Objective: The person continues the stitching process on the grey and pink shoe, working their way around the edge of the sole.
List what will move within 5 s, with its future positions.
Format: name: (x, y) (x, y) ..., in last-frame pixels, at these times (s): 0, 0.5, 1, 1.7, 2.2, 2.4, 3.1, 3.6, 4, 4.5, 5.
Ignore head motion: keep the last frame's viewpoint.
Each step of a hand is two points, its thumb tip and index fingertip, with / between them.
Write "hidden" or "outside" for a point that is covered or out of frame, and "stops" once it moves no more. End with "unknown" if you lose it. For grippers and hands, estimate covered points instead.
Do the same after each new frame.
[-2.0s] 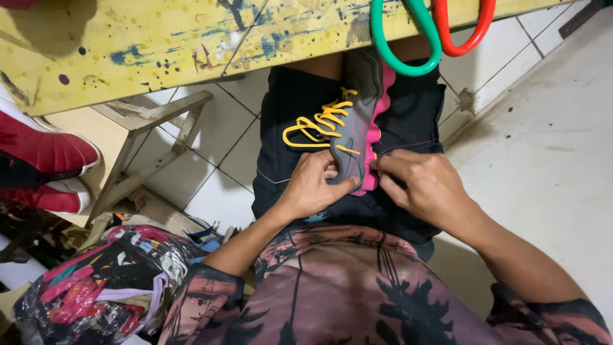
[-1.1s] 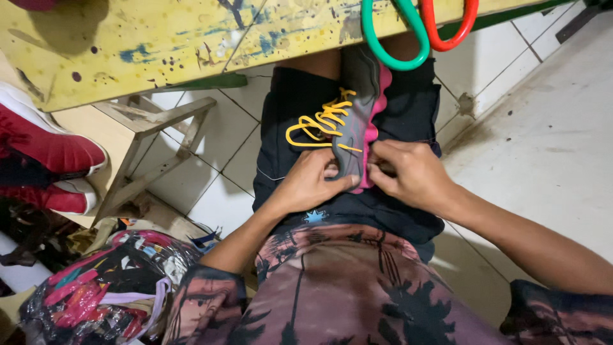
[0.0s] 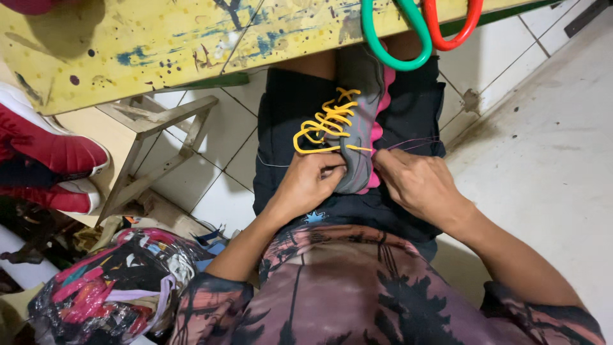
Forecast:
wooden-handled stitching awl: hidden (416, 154) (403, 169) (395, 165) (432, 154) hidden hidden hidden hidden hidden hidden
pink thread: (414, 141) (405, 143) (417, 140) (405, 151) (417, 153) (449, 147) (447, 126) stops
white thread: (271, 164) (274, 160) (274, 157) (275, 159) (280, 158) (274, 159) (282, 158) (324, 173) (282, 163) stops
left hand: (342, 167)/(345, 175) (347, 165)/(352, 166) (347, 162)/(340, 175) (343, 161)/(340, 175) (352, 168)/(348, 174) (342, 168)/(338, 175) (339, 168)/(342, 173) (299, 184)/(295, 195) (349, 173)/(347, 175) (346, 174)/(342, 177) (345, 174)/(347, 179)
right hand: (382, 168)/(385, 171) (426, 159)/(421, 151) (412, 165)/(406, 167) (399, 165)/(396, 171) (453, 153)/(443, 162) (573, 207)/(546, 138) (376, 186)/(396, 148) (374, 188)/(391, 189) (378, 188)/(395, 169) (374, 192)/(392, 194) (376, 190)/(397, 191)

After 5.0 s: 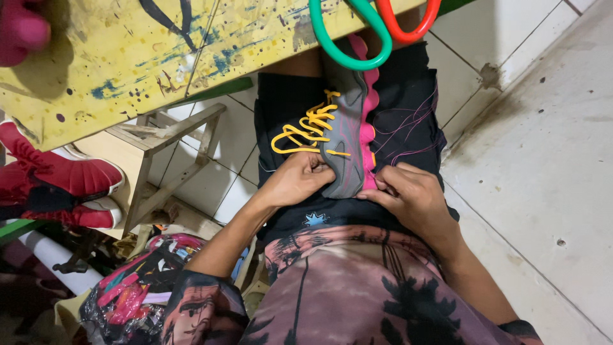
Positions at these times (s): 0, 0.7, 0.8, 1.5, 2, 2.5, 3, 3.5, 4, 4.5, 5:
wooden-handled stitching awl: hidden hidden hidden (389, 190) (393, 192) (389, 187) (380, 178) (385, 179) hidden hidden hidden
pink thread: (407, 129) (410, 168) (391, 168) (401, 160) stops
left hand: (335, 175)/(337, 180) (338, 179)/(333, 184) (336, 177)/(331, 182) (339, 182)/(348, 170) (342, 182)/(349, 172) (345, 181)/(347, 176) (342, 180)/(333, 182) (325, 181)/(324, 183) (335, 170)/(336, 166) (339, 175)/(343, 180) (337, 174)/(346, 173)
right hand: (361, 191)/(382, 190) (464, 166)/(452, 150) (418, 182)/(401, 166) (377, 185)/(363, 177) (379, 185)/(363, 176) (375, 180)/(368, 179) (364, 174)/(368, 176) (371, 179)/(379, 180) (383, 174)/(381, 170) (387, 185)/(384, 169) (375, 180)/(373, 179)

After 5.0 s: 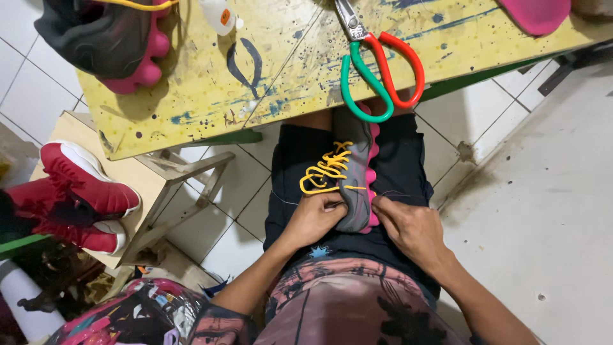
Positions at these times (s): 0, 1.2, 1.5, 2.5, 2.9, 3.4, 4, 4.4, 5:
wooden-handled stitching awl: hidden (403, 192) (393, 204) hidden hidden hidden hidden hidden (440, 209)
pink thread: (402, 196) (392, 191) (383, 190) (392, 200) (412, 200) (420, 198) hidden hidden (406, 188)
white thread: (284, 200) (283, 196) (284, 197) (282, 192) (299, 196) (285, 196) hidden hidden (316, 180)
left hand: (344, 208)/(352, 207) (339, 191)/(336, 202) (336, 192)/(335, 203) (325, 198)/(324, 201) (262, 204)/(271, 207) (333, 199)/(337, 198) (341, 205)/(344, 211) (342, 202)/(343, 209) (292, 184)/(290, 170)
right hand: (378, 212)/(376, 211) (396, 203)/(391, 194) (378, 197)/(375, 193) (414, 215)/(436, 179) (357, 223)/(383, 233) (365, 220)/(375, 198) (367, 220)/(379, 211) (367, 221)/(379, 208) (459, 177)/(471, 176)

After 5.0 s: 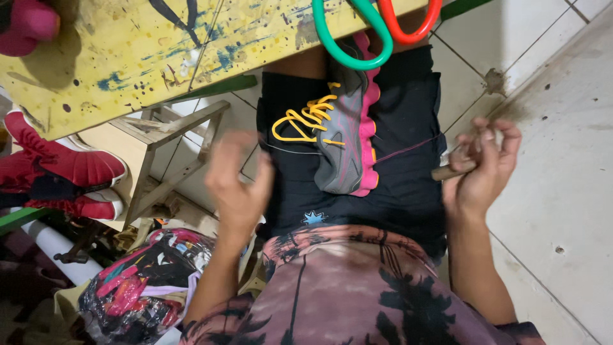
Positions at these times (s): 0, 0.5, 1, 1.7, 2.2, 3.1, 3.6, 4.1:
wooden-handled stitching awl: (450, 172) (406, 194) (398, 192) (398, 191) (398, 191) (388, 178) hidden hidden
white thread: (290, 150) (275, 146) stops
left hand: (264, 155)/(259, 138) (345, 183)/(346, 173) (338, 186)/(345, 171) (337, 187)/(344, 173) (341, 187)/(347, 175) (346, 185)/(340, 177) (342, 179)/(333, 176) (348, 177)/(339, 174)
right hand: (478, 132)/(494, 130) (383, 187)/(376, 173) (373, 179)/(361, 174) (374, 176)/(360, 171) (373, 177)/(361, 172) (372, 173)/(364, 170) (368, 170)/(366, 169) (371, 174)/(376, 168)

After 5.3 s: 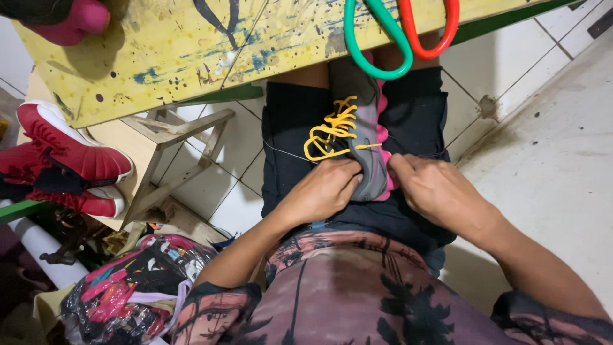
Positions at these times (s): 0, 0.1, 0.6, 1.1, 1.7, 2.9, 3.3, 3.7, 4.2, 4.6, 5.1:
grey and pink shoe with yellow laces: (362, 129) (361, 130) (366, 132) (367, 128) (360, 131) (349, 133) (353, 132) (355, 132) (362, 130) stops
wooden-handled stitching awl: hidden hidden (402, 173) (430, 187) (415, 166) hidden hidden hidden hidden hidden hidden
pink thread: (431, 155) (431, 155) (414, 159) (422, 155) (404, 159) (394, 168) (418, 122) stops
white thread: (285, 153) (285, 153) (283, 149) (286, 147) (283, 143) (272, 150) (285, 165) (320, 169) (280, 163) (285, 160) (292, 155)
left hand: (357, 178)/(359, 183) (356, 179)/(362, 182) (355, 175)/(361, 173) (353, 165)/(340, 178) (335, 163)/(341, 166) (299, 168)/(313, 167) (249, 171)/(247, 173) (288, 166)/(286, 169) (346, 175)/(360, 171) (350, 176)/(356, 177) (351, 170)/(350, 178)
right hand: (402, 181)/(401, 173) (401, 179)/(402, 178) (409, 174)/(418, 168) (432, 173)/(425, 180) (409, 182)/(399, 172) (391, 205)/(416, 147) (356, 192)/(386, 198) (371, 194)/(379, 195) (376, 189)/(390, 176) (375, 188)/(389, 184) (377, 189)/(390, 179)

